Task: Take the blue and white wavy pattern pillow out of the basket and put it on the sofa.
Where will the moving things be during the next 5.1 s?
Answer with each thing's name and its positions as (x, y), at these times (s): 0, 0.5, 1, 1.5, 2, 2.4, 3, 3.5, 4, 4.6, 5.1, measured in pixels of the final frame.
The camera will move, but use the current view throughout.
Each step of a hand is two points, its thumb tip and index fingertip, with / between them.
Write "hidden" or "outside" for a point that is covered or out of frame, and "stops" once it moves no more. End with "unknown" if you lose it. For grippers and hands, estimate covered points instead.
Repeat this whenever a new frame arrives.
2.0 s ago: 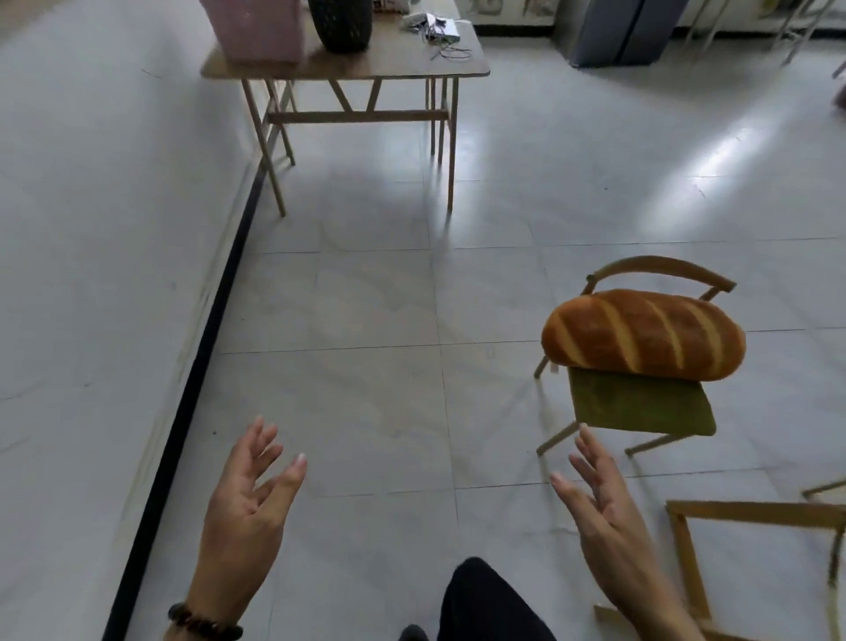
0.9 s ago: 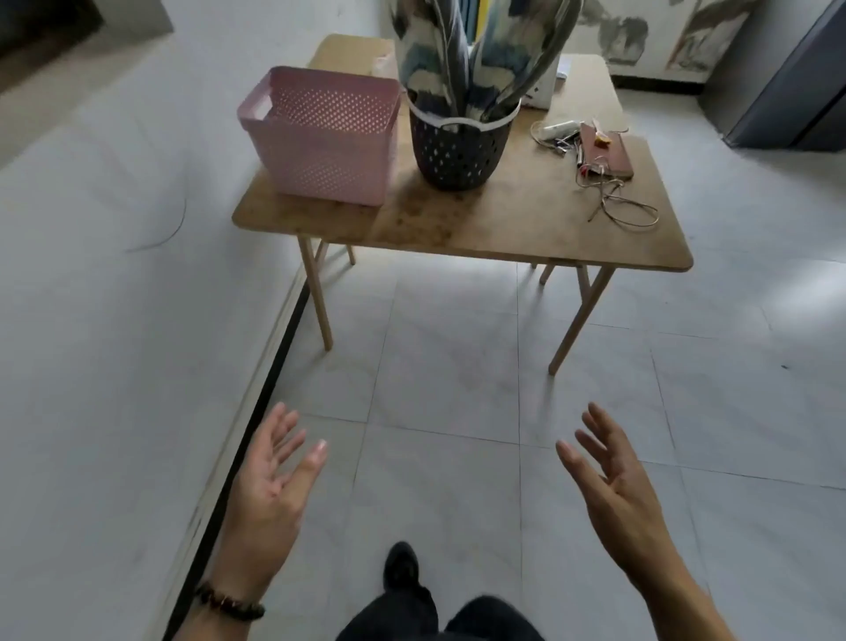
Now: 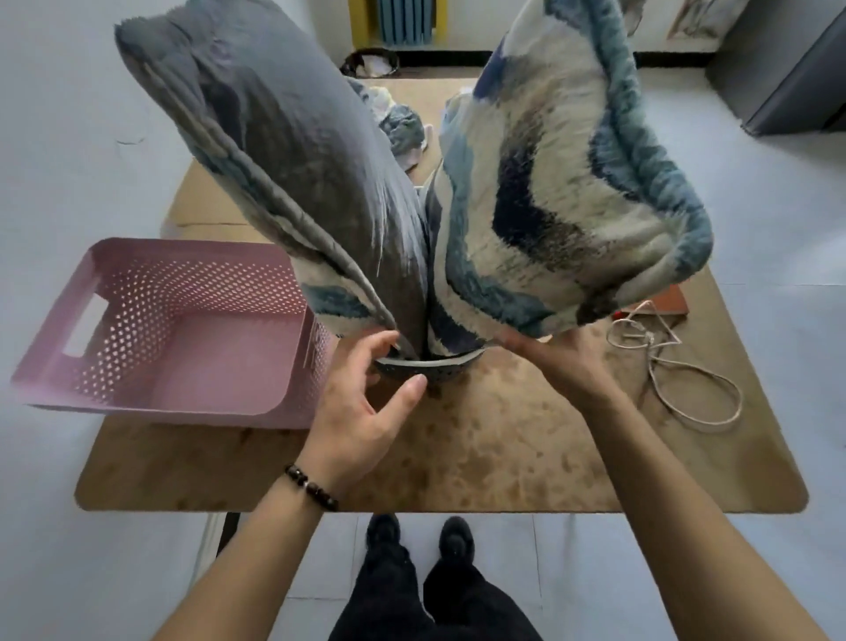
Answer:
blue and white wavy pillow: (549, 192) (530, 170) (540, 184) (639, 86) (789, 67) outside outside hidden hidden hidden hidden
left hand: (420, 379)/(399, 333) (468, 360)/(449, 344) (440, 363)/(411, 384) (442, 357)/(415, 372) (442, 362)/(423, 373) (440, 322)/(431, 286) (842, 322)/(819, 337) unknown
right hand: (487, 329)/(520, 284) (472, 241)/(506, 231) (476, 264)/(482, 255) (557, 180)/(566, 160) (784, 109)/(736, 99) (701, 209)/(686, 197) unknown

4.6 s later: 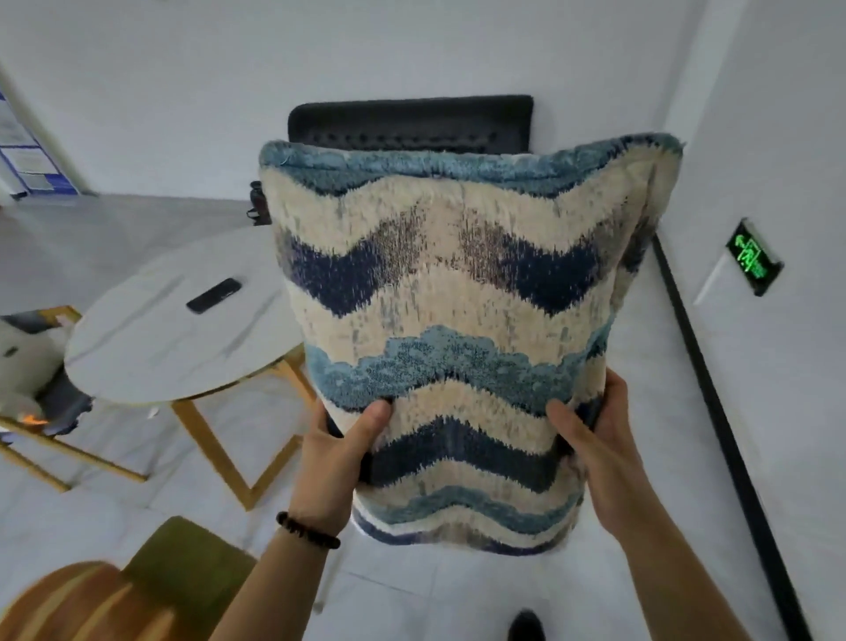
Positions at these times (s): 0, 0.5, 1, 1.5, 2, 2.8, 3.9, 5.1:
blue and white wavy pillow: (460, 350) (509, 174) (494, 115) (494, 81) (422, 84) (344, 82) (330, 119) (345, 165)
left hand: (390, 409)/(366, 371) (482, 189)/(456, 195) (469, 123)/(457, 129) (480, 88)/(472, 92) (419, 94)/(409, 95) (334, 82)/(330, 89) (311, 114)/(312, 115) (331, 166)/(325, 163)
right hand: (541, 408)/(570, 365) (541, 193)/(565, 185) (513, 122)/(527, 114) (512, 90)/(517, 84) (441, 85)/(441, 82) (367, 94)/(367, 86) (346, 128)/(353, 121) (350, 169)/(360, 163)

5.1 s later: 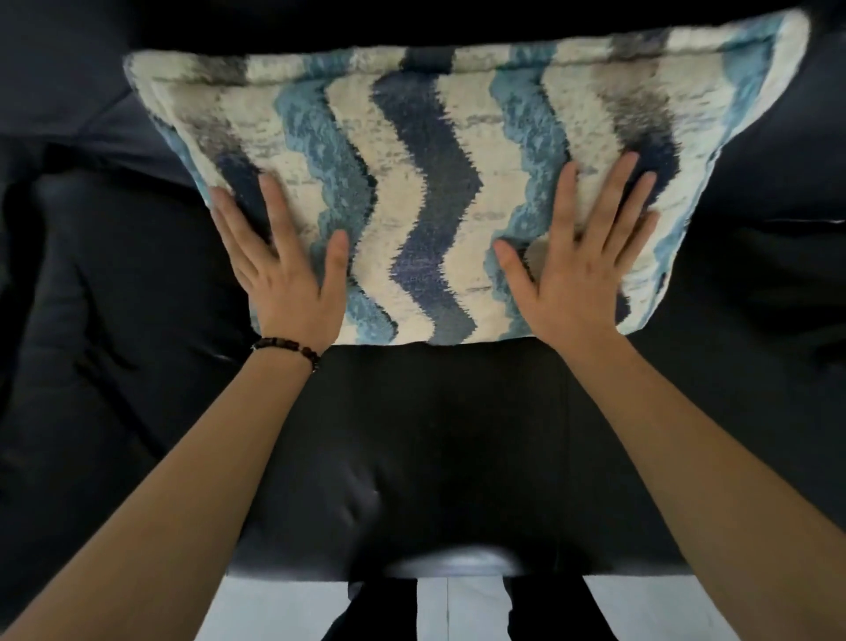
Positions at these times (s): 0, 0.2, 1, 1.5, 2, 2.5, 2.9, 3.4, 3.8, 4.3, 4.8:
blue and white wavy pillow: (447, 198) (440, 193) (438, 182) (437, 175) (454, 178) (450, 199) (433, 189) (435, 191) (446, 234) (485, 197) (485, 197)
left hand: (342, 229)/(265, 182) (354, 228)/(287, 174) (304, 61)/(255, 64) (314, 135)/(252, 68) (372, 286)/(302, 268) (386, 299)/(324, 276) (280, 224)/(223, 232) (313, 198)/(239, 161) (401, 338)/(356, 306) unknown
right hand: (502, 235)/(576, 167) (488, 251)/(545, 187) (531, 104)/(591, 81) (483, 179)/(539, 66) (425, 328)/(418, 271) (537, 326)/(587, 266) (447, 297)/(443, 229) (455, 302)/(470, 238) (538, 326)/(599, 287) outside unknown

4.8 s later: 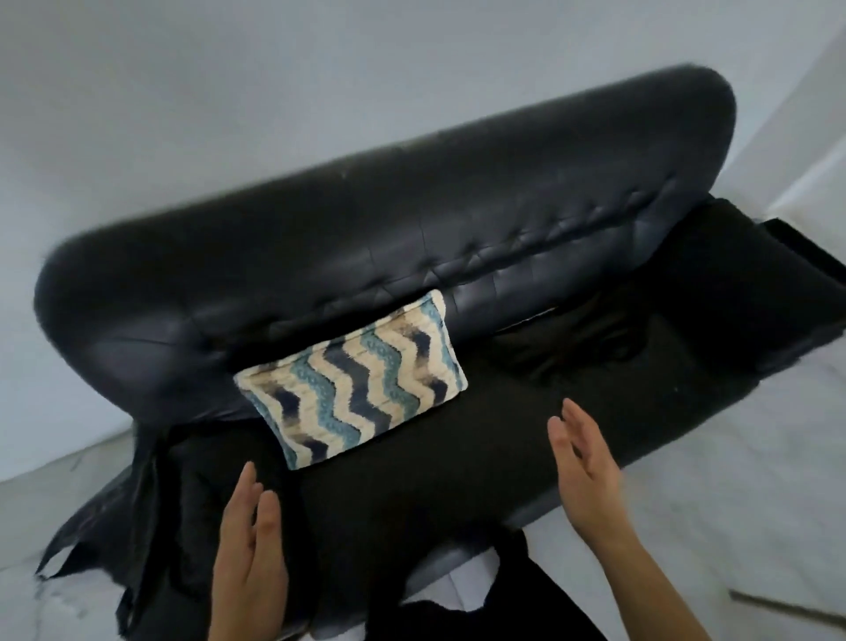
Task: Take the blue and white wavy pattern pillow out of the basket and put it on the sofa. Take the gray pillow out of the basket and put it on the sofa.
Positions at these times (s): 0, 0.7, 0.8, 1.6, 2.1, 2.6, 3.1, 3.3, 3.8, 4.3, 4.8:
left hand: (273, 491)/(261, 457) (784, 444)/(751, 390) outside/(827, 382) outside outside outside unknown
right hand: (552, 419)/(563, 395) outside outside outside outside unknown

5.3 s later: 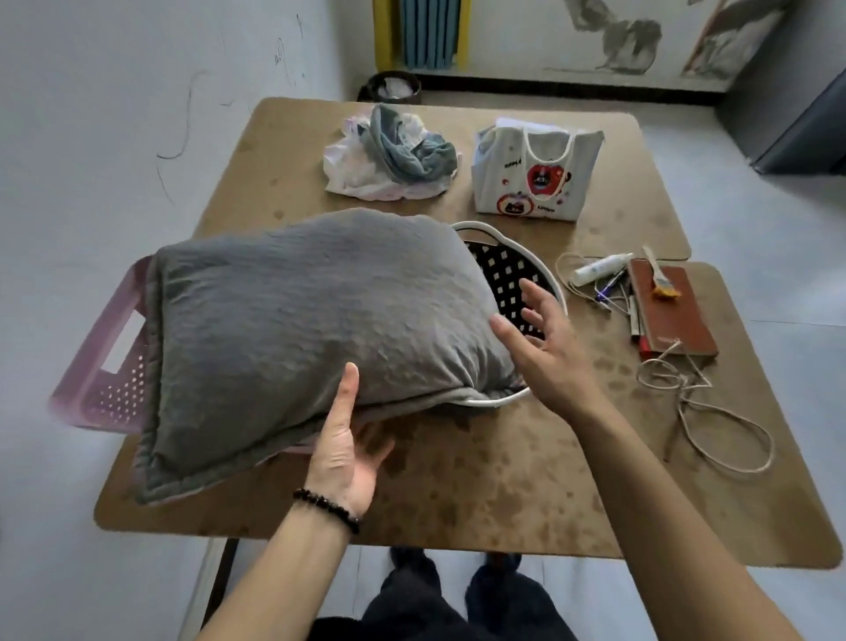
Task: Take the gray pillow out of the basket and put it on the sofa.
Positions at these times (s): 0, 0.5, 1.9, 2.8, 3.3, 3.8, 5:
gray pillow with a wavy patterned side: (317, 330) (305, 316) hidden hidden hidden hidden hidden
left hand: (365, 368)/(370, 368) (371, 320)/(339, 322) unknown
right hand: (491, 317)/(517, 279) (357, 233)/(383, 233) unknown

